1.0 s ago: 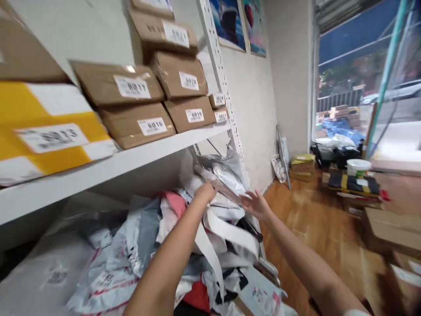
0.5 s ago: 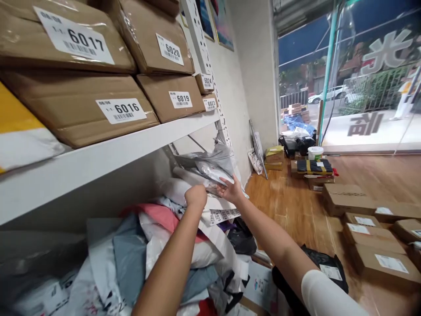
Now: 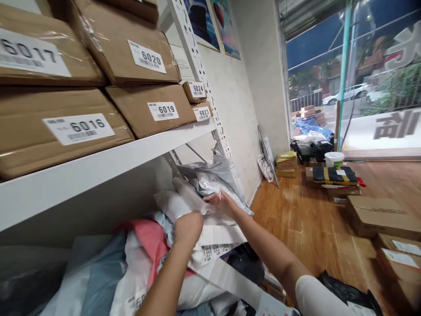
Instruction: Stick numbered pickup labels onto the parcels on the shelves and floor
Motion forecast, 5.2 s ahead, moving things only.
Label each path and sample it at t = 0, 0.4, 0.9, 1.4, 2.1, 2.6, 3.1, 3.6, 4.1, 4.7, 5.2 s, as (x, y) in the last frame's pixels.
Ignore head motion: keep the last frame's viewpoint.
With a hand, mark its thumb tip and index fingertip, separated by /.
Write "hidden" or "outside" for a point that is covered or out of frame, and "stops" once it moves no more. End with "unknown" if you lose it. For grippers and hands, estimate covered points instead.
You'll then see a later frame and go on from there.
long strip of numbered labels: (217, 255) (206, 216) (215, 224) (218, 223) (218, 219) (227, 219) (244, 204) (250, 202) (254, 189) (228, 210) (232, 211)
pale blue patterned mailer: (220, 197) (217, 193) (216, 189) (217, 188) (221, 199) stops
pickup label 6031: hidden hidden hidden hidden hidden hidden (237, 199) (243, 194) (211, 191) hidden hidden
left hand: (198, 216)/(197, 222) (203, 191)/(202, 202) (199, 199)/(198, 210) (199, 200)/(199, 208) (209, 198)/(203, 207) unknown
right hand: (221, 187)/(208, 198) (221, 180)/(210, 189) (231, 172)/(219, 177) (226, 176)/(218, 179) (221, 215)/(214, 197) (237, 226)/(232, 226) (242, 199)/(242, 201) (245, 192)/(243, 191) (246, 165)/(243, 170) (216, 186)/(217, 193) (220, 191)/(225, 201)

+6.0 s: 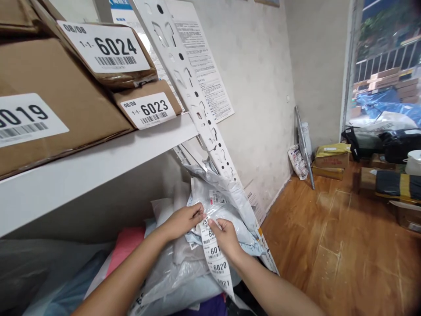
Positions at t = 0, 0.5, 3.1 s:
long strip of numbered labels: (216, 255) (217, 255) outside
pickup label 6032: (207, 222) (205, 222) (220, 207)
left hand: (207, 214)/(201, 218) (206, 218)/(196, 224) outside
right hand: (209, 220)/(212, 233) (211, 220)/(214, 232) outside

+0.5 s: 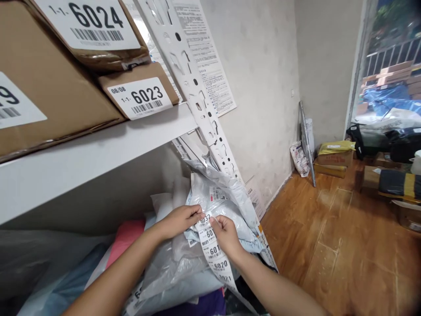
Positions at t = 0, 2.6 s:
long strip of numbered labels: (216, 253) outside
pickup label 6032: (205, 219) (220, 203)
left hand: (206, 215)/(195, 221) outside
right hand: (211, 218)/(214, 229) outside

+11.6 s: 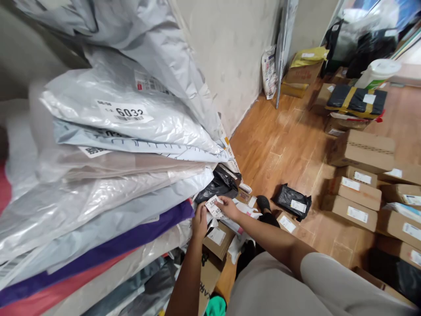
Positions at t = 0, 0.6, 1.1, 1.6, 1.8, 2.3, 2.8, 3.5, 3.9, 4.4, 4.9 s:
long strip of numbered labels: (214, 208) (214, 203) (232, 206) (223, 183) (224, 190) (221, 188) (227, 187) (235, 186) stops
black plastic mailer: (218, 184) (218, 184) (221, 184) (228, 174) (228, 174) (228, 174) (227, 176) (222, 179) (222, 177) (221, 179) (219, 182)
right hand: (214, 202)/(214, 202) (211, 194)/(215, 201) (228, 203)/(235, 208) (226, 182)/(226, 182) (220, 182)/(222, 185) (216, 181)/(220, 184) unknown

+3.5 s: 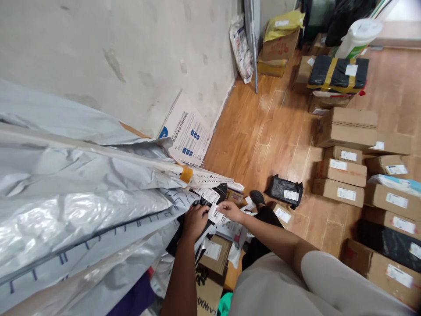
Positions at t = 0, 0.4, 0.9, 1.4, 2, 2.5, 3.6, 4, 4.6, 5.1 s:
long strip of numbered labels: (216, 215) (215, 214) (215, 214) (216, 216) (223, 222) hidden outside outside (312, 234) (302, 217)
black plastic mailer: (201, 206) (202, 202) (201, 205) (199, 207) (204, 205) (198, 219) (195, 220) (195, 220) hidden hidden
pickup label 6017: hidden hidden hidden hidden hidden hidden hidden hidden (307, 229) (299, 212)
left hand: (206, 212)/(210, 213) (209, 210)/(207, 214) (208, 209)/(207, 212) (209, 208)/(207, 209) (206, 208)/(206, 208) (209, 263)/(208, 248) unknown
right hand: (217, 211)/(218, 212) (214, 208)/(221, 212) (216, 205)/(221, 213) (215, 210)/(223, 213) (219, 214)/(227, 218) unknown

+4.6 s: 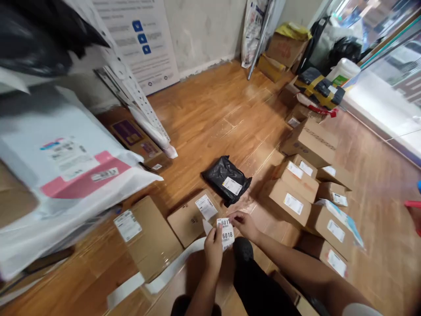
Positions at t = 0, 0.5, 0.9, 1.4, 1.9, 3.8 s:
long strip of numbered labels: (226, 235) (229, 215) (230, 220) (231, 238) (205, 258) (204, 262)
pickup label 6017: (224, 223) (228, 207) (228, 211) (236, 206) hidden hidden
left hand: (224, 226)/(225, 232) (228, 209)/(229, 211) (227, 215)/(229, 212) (234, 229)/(231, 233) (206, 249)/(206, 255) (194, 270)/(189, 273)
right hand: (230, 219)/(229, 221) (232, 205)/(230, 204) (232, 208)/(230, 207) (239, 206)/(240, 206) unknown

